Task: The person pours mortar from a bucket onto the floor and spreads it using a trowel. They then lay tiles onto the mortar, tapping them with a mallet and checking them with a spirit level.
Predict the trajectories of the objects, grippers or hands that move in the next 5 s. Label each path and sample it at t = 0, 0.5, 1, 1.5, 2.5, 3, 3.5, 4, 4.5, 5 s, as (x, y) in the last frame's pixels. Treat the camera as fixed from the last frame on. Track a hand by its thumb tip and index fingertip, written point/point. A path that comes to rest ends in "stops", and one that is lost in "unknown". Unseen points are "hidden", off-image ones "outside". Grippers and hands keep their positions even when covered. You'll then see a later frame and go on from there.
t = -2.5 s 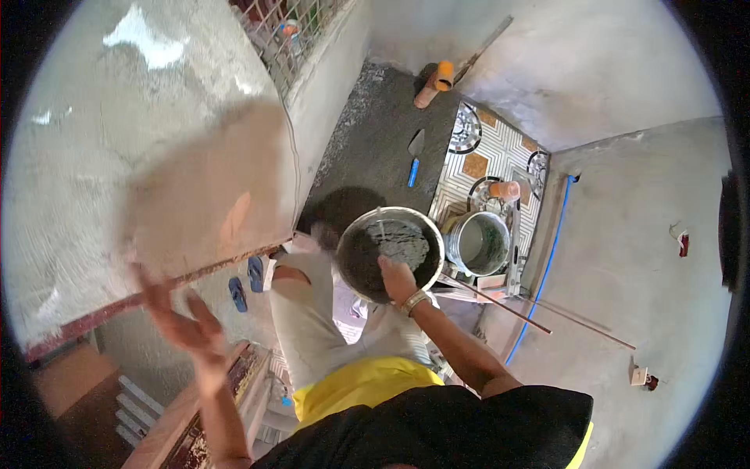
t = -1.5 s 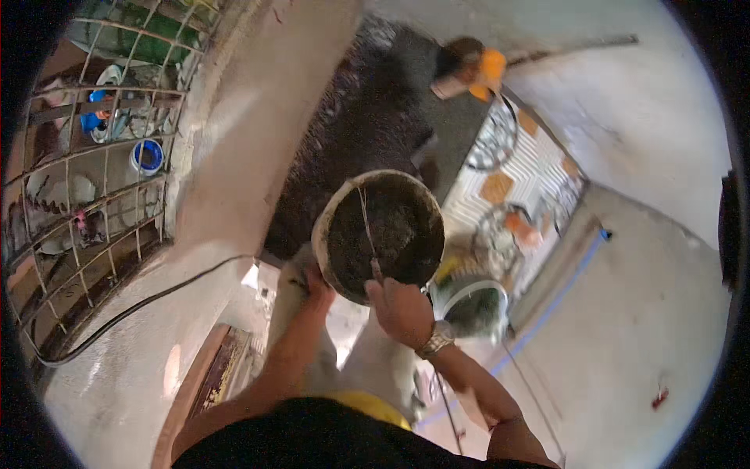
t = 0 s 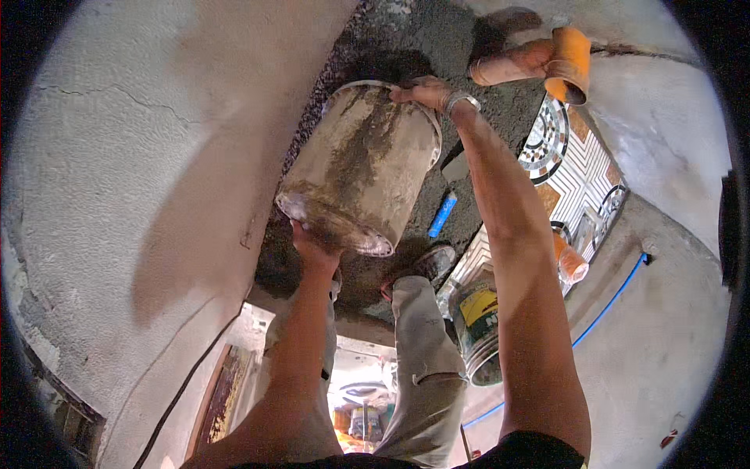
mortar-stained white bucket: (361, 168) (358, 119) (446, 158) (575, 227) outside (356, 391) (349, 383) (405, 451) hidden hidden
left hand: (297, 220)/(318, 206) (232, 148)/(247, 137) (329, 89)/(320, 62) unknown
right hand: (387, 101)/(399, 88) (482, 77)/(466, 84) (496, 163)/(484, 170) (542, 240)/(509, 243) outside (344, 418)/(334, 410) (338, 407)/(337, 408) outside outside/(357, 452) (419, 281)/(425, 275)

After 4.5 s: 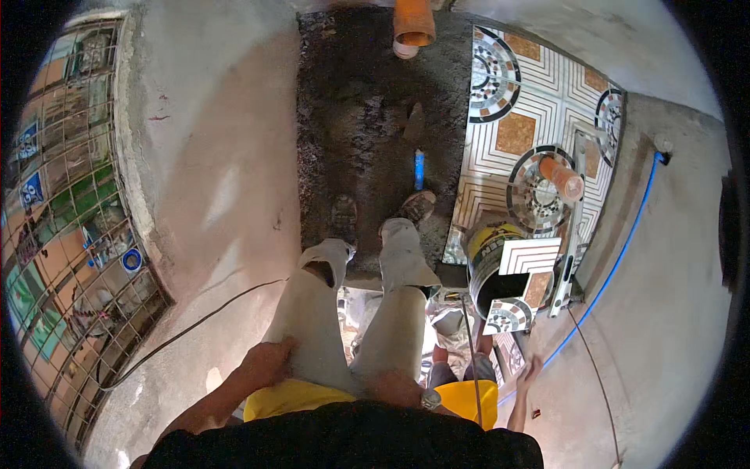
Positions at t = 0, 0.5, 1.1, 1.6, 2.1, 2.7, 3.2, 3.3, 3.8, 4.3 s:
blue-handled trowel: (417, 145) (417, 145) (435, 133) (377, 129) (345, 87) (344, 69) (355, 24) (363, 26) (336, 38) (319, 37)
left hand: (287, 368)/(287, 352) (302, 248)/(303, 236) (370, 149)/(376, 141) (374, 172)/(384, 171) (368, 175)/(378, 170) (366, 165)/(375, 161) (364, 160)/(372, 154) (367, 161)/(374, 154) stops
right hand: (373, 392)/(374, 377) (408, 221)/(416, 216) (432, 149)/(440, 141) (386, 138)/(404, 124) (351, 98)/(370, 83) (349, 79)/(369, 65) (357, 33)/(373, 30) (367, 38)/(382, 36) (329, 49)/(334, 48) (316, 53)/(323, 50)

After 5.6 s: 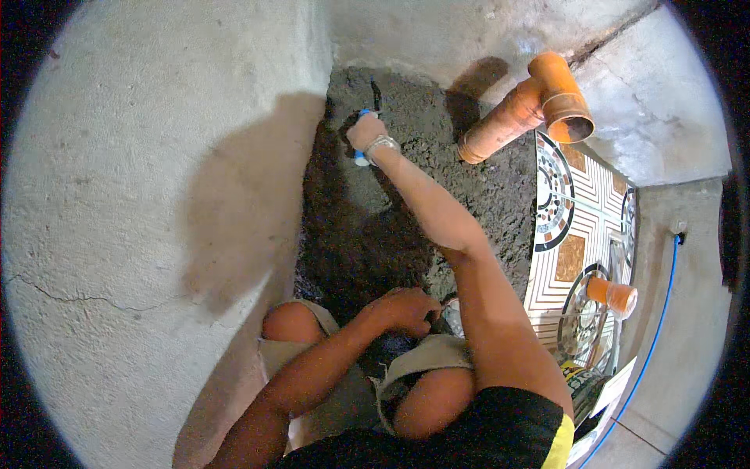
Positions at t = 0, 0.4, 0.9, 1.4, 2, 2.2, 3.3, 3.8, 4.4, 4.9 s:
blue-handled trowel: (369, 115) (374, 104) (360, 120) (373, 92) (365, 129) (393, 118) (446, 133) (413, 118) (350, 103) (360, 118)
left hand: (421, 329)/(434, 317) (424, 327)/(436, 315) (423, 321)/(433, 309) (428, 319)/(440, 305) (422, 313)/(434, 303) stops
right hand: (354, 128)/(365, 125) (373, 121)/(383, 109) (360, 127)/(370, 121) (382, 111)/(387, 101) (385, 150)/(383, 140) (408, 145)/(407, 126) (449, 124)/(441, 131) (416, 106)/(405, 112) (343, 103)/(350, 113) (359, 116)/(363, 131)

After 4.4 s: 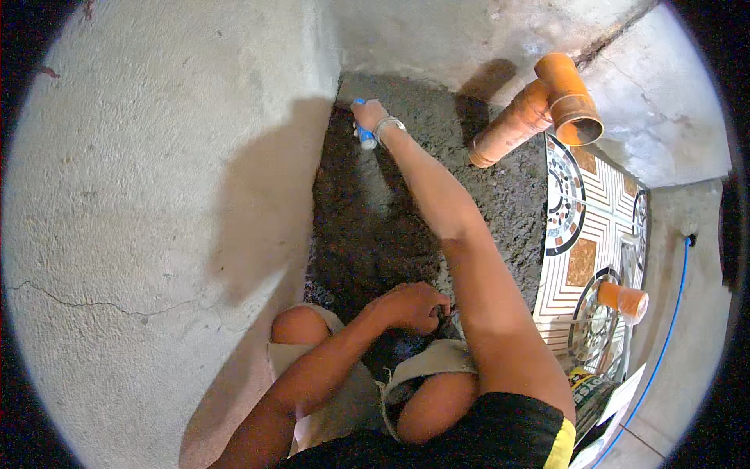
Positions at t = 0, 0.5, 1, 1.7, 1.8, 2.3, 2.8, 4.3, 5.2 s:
blue-handled trowel: (359, 108) (369, 123) (388, 193) (389, 161) (377, 166) (485, 191) (420, 276) (369, 282) (496, 280)
left hand: (430, 319)/(441, 310) (431, 321)/(442, 314) (436, 328)/(447, 319) (437, 328)/(451, 321) (434, 328)/(448, 320) (427, 319)/(441, 312) (331, 214)/(335, 188) (347, 161)/(336, 135) (363, 152)/(361, 131)
right hand: (351, 108)/(359, 118) (368, 121)/(372, 136) (394, 193)/(409, 202) (409, 176)/(409, 162) (391, 186)/(390, 171) (488, 217)/(487, 205) (427, 292)/(436, 275) (382, 304)/(380, 290) (482, 303)/(491, 297)

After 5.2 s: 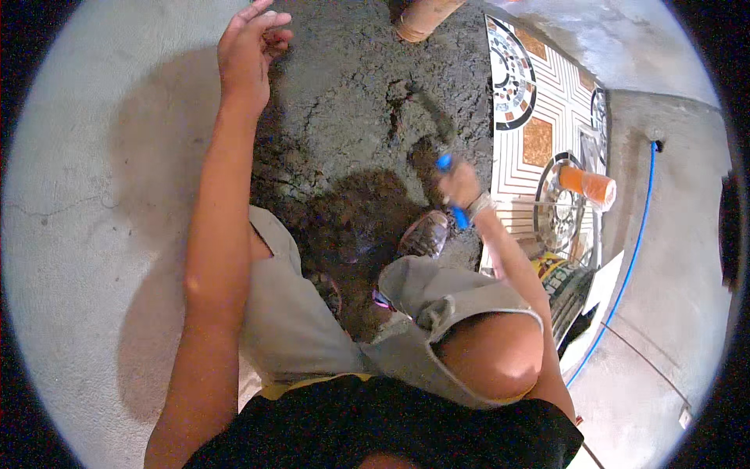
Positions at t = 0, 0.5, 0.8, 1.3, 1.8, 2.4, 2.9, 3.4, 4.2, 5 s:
blue-handled trowel: (443, 151) (367, 177) (356, 206) (386, 198) (320, 196) (372, 128) (362, 175) (324, 193) (378, 160) (480, 168)
left hand: (268, 20)/(267, 6) (246, 13)/outside (253, 8)/outside outside (281, 15)/(280, 0) (272, 26)/(270, 12) (284, 30)/(283, 16) (296, 42)/(297, 27) (284, 46)/(284, 34) (309, 55)/(311, 41)
right hand: (431, 177)/(441, 170) (367, 202)/(375, 186) (370, 231)/(375, 210) (397, 222)/(399, 200) (342, 219)/(338, 201) (376, 155)/(387, 144) (360, 197)/(371, 185) (331, 213)/(340, 194) (375, 178)/(387, 181) (473, 168)/(469, 184)

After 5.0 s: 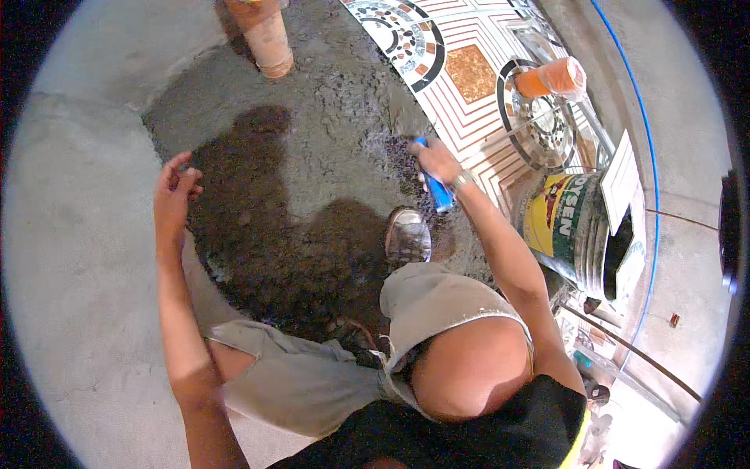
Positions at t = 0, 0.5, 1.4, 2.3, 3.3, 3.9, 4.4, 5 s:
blue-handled trowel: (420, 142) (440, 183) (386, 134) (381, 94) (391, 97) (365, 97) (275, 120) (288, 110)
left hand: (192, 170)/(190, 155) (202, 170)/(200, 153) (184, 173)/(182, 158) (186, 180)/(182, 164) (188, 181)/(184, 163) (175, 177)/(170, 159) (167, 180)/(160, 163) (155, 177)/(149, 163)
right hand: (412, 148)/(421, 164) (439, 185)/(438, 192) (383, 156)/(395, 141) (374, 106)/(391, 105) (384, 99)/(394, 109) (360, 89)/(361, 107) (270, 125)/(287, 129) (289, 112)/(291, 120)

